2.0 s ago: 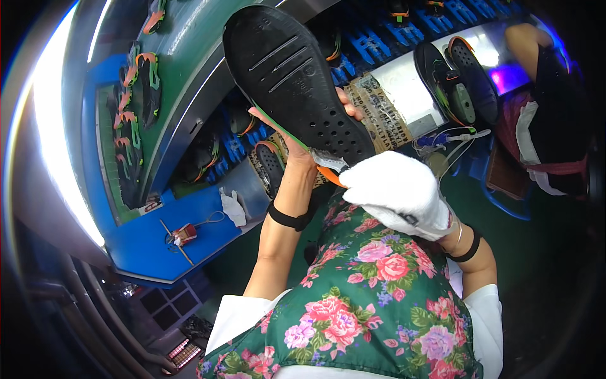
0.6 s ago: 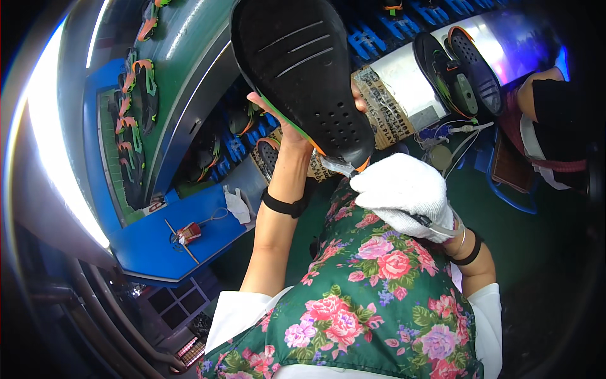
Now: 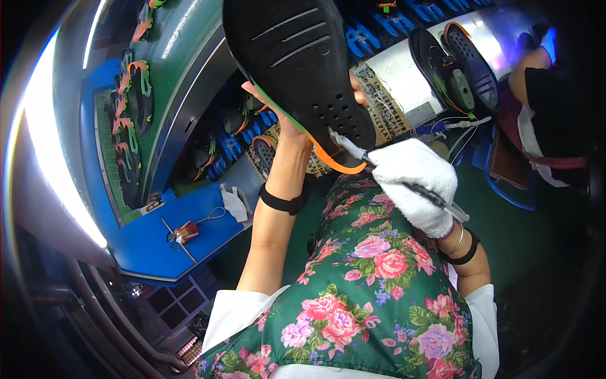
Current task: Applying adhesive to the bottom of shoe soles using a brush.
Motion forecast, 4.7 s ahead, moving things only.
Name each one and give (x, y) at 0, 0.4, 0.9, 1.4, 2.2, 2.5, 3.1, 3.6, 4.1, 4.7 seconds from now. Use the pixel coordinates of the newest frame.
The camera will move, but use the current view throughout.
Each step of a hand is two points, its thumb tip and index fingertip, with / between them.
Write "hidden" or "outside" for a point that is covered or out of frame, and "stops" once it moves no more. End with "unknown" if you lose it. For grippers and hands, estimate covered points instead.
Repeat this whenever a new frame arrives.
black sole with orange and green trim: (298, 76) (296, 65) (346, 85) (371, 93) (348, 102) (344, 95) (366, 110) (353, 100) (339, 80) (310, 65)
adhesive brush with feed tube: (367, 157) (364, 166) (342, 181) (350, 167) (376, 117) (375, 111) (348, 63) (353, 83) (353, 98) (349, 118)
left hand: (236, 90)/(338, 60) (278, 88)/(345, 79) (262, 66)/(367, 67) (313, 58)/(377, 83) (337, 105)/(359, 103) (291, 110)/(330, 106) (322, 122)/(370, 108) (317, 113)/(362, 94) (299, 93)/(369, 63) (279, 82)/(354, 46)
right hand: (383, 180)/(381, 172) (381, 192)/(376, 185) (367, 208)/(353, 204) (372, 201)/(359, 200) (389, 148)/(381, 133) (389, 144)/(387, 125) (375, 123)/(342, 105) (382, 132)/(367, 108) (366, 145)/(354, 132) (367, 160)/(352, 151)

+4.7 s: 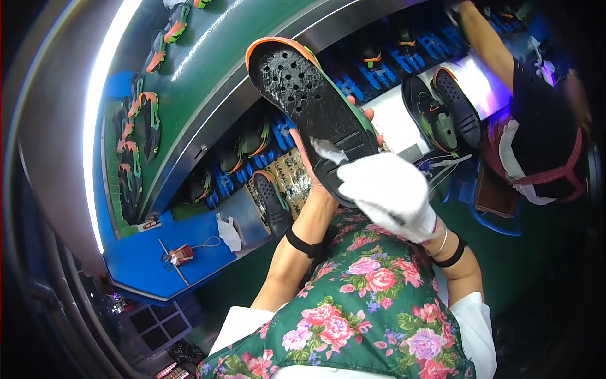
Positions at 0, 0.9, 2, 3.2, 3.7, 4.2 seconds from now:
black sole with orange and green trim: (312, 114) (326, 123) (358, 126) (163, 127) (155, 108) (155, 108)
adhesive brush with feed tube: (345, 162) (352, 187) (357, 209) (370, 165) (376, 161) (404, 166)
left hand: (286, 127)/(350, 98) (280, 129)/(345, 101) (312, 121)/(351, 117) (139, 159)/(166, 101) (247, 37)/(248, 28) outside
right hand: (358, 196)/(347, 189) (368, 211)/(364, 206) (369, 213)/(369, 211) (382, 168)/(378, 155) (383, 163)/(381, 153) (408, 168)/(408, 159)

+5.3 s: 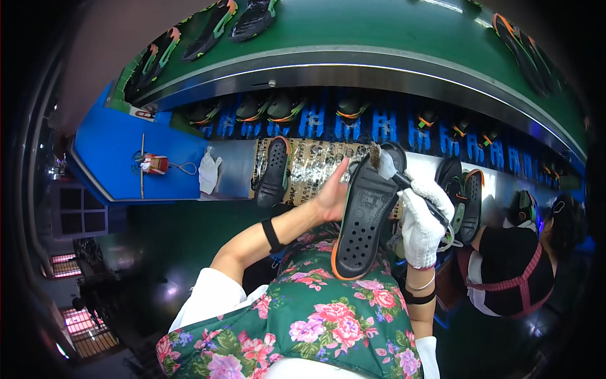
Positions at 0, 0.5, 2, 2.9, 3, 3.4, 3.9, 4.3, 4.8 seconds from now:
black sole with orange and green trim: (367, 213) (381, 179) (385, 159) (391, 145) (391, 145) (389, 137) (396, 132) (395, 125) (412, 128)
adhesive brush with feed tube: (401, 181) (406, 160) (400, 172) (381, 192) (391, 189) (388, 198) (397, 205) (388, 209) (394, 214)
left hand: (346, 155)/(389, 182) (330, 149)/(390, 159) (349, 144)/(387, 159) (333, 122)/(401, 151) (331, 120)/(401, 149) (326, 116)/(400, 140) (324, 109)/(404, 135) (320, 103)/(403, 131) (336, 99)/(414, 131)
right hand: (406, 198)/(415, 186) (411, 181)/(418, 164) (403, 201)/(403, 188) (378, 224)/(379, 212) (390, 220)/(393, 209) (385, 227)/(386, 217) (395, 230)/(401, 223) (391, 233)/(393, 226) (392, 238)/(397, 232)

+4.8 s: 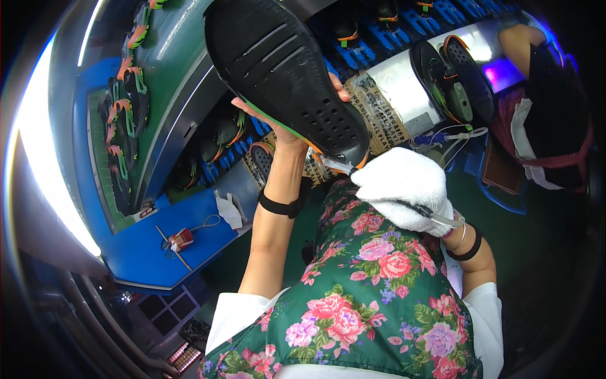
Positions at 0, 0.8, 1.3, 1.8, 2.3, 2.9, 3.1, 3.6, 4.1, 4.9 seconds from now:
black sole with orange and green trim: (287, 81) (306, 80) (309, 77) (343, 88) (347, 101) (352, 89) (358, 83) (375, 94) (361, 105) (342, 103)
adhesive brush with feed tube: (353, 171) (376, 169) (368, 160) (356, 177) (367, 190) (426, 118) (411, 117) (396, 78) (345, 104) (371, 121)
left hand: (223, 113)/(315, 68) (239, 105)/(335, 67) (232, 95)/(335, 59) (266, 65)/(372, 59) (317, 64)/(359, 83) (362, 100)/(377, 96) (321, 88)/(354, 79) (328, 97)/(382, 86) (336, 127)/(374, 112) (311, 112)/(371, 91)
right hand: (371, 197)/(364, 191) (389, 188)/(387, 183) (385, 184)/(382, 179) (370, 208)/(358, 202) (385, 200)/(380, 198) (407, 131)/(402, 117) (406, 133)/(401, 111) (412, 113)/(413, 102) (372, 146)/(352, 134) (391, 155)/(383, 142)

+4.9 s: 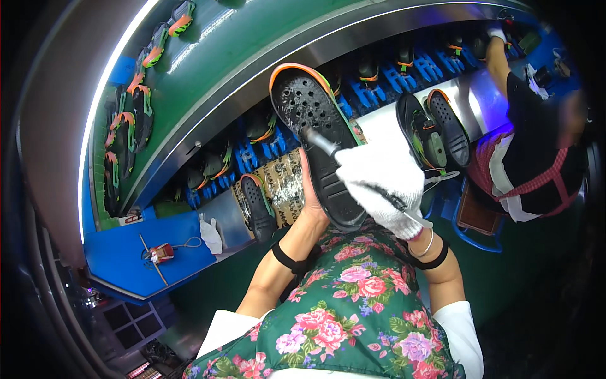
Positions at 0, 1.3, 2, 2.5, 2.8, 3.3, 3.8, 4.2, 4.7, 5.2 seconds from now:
black sole with orange and green trim: (318, 144) (299, 123) (323, 130) (363, 132) (367, 131) (347, 116) (316, 128) (182, 80) (181, 68) (181, 68)
adhesive brush with feed tube: (337, 153) (338, 193) (340, 201) (346, 198) (349, 200) (358, 180) (356, 162) (371, 151) (378, 162) (394, 166)
left hand: (291, 150)/(345, 135) (266, 129)/(325, 98) (278, 121)/(347, 113) (316, 122)/(346, 124) (323, 121)/(351, 127) (310, 110)/(354, 110) (277, 137)/(327, 121) (154, 106)/(184, 70) outside outside
right hand: (354, 184)/(345, 170) (354, 214)/(351, 208) (357, 226)/(350, 220) (363, 228)/(351, 223) (365, 229)/(355, 227) (371, 191)/(367, 184) (377, 166)/(374, 163) (382, 157)/(381, 147) (386, 166)/(386, 156) (399, 171)/(400, 161)

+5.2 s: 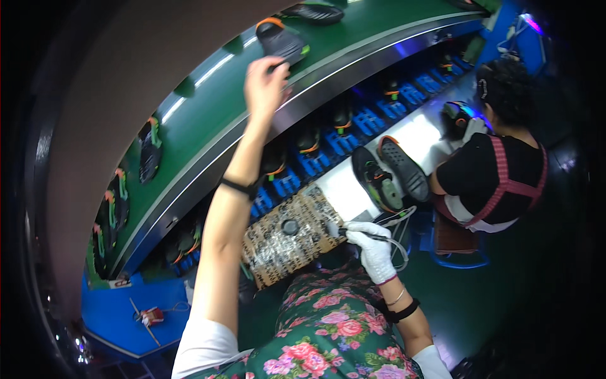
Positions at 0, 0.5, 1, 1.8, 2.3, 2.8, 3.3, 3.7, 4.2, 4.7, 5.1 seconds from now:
black sole with orange and green trim: (282, 43) (245, 228) (308, 254) (310, 235) (299, 227) (294, 225) (282, 220) (273, 221) (263, 212) (256, 211) (258, 208)
adhesive brush with feed tube: (346, 232) (340, 209) (306, 223) (303, 193) (280, 236) (290, 224) (283, 252) (291, 260) (295, 262) (299, 265) (306, 264)
left hand: (280, 67)/(275, 62) (182, 192)/(195, 178) (264, 233)/(313, 227) (268, 233)/(314, 214) (260, 238)/(293, 221) (258, 229)/(298, 206) (250, 225)/(295, 206) (238, 227)/(297, 213) (225, 223)/(289, 213) (214, 230)/(285, 214) (213, 228)/(287, 211)
right hand: (351, 236)/(351, 227) (349, 223)/(348, 215) (315, 233)/(312, 216) (312, 229)/(298, 216) (300, 262)/(285, 253) (311, 250)/(297, 240) (304, 273)/(288, 270) (309, 277)/(297, 272) (310, 282)/(300, 281) (315, 279)/(313, 275) (319, 277)/(316, 273)

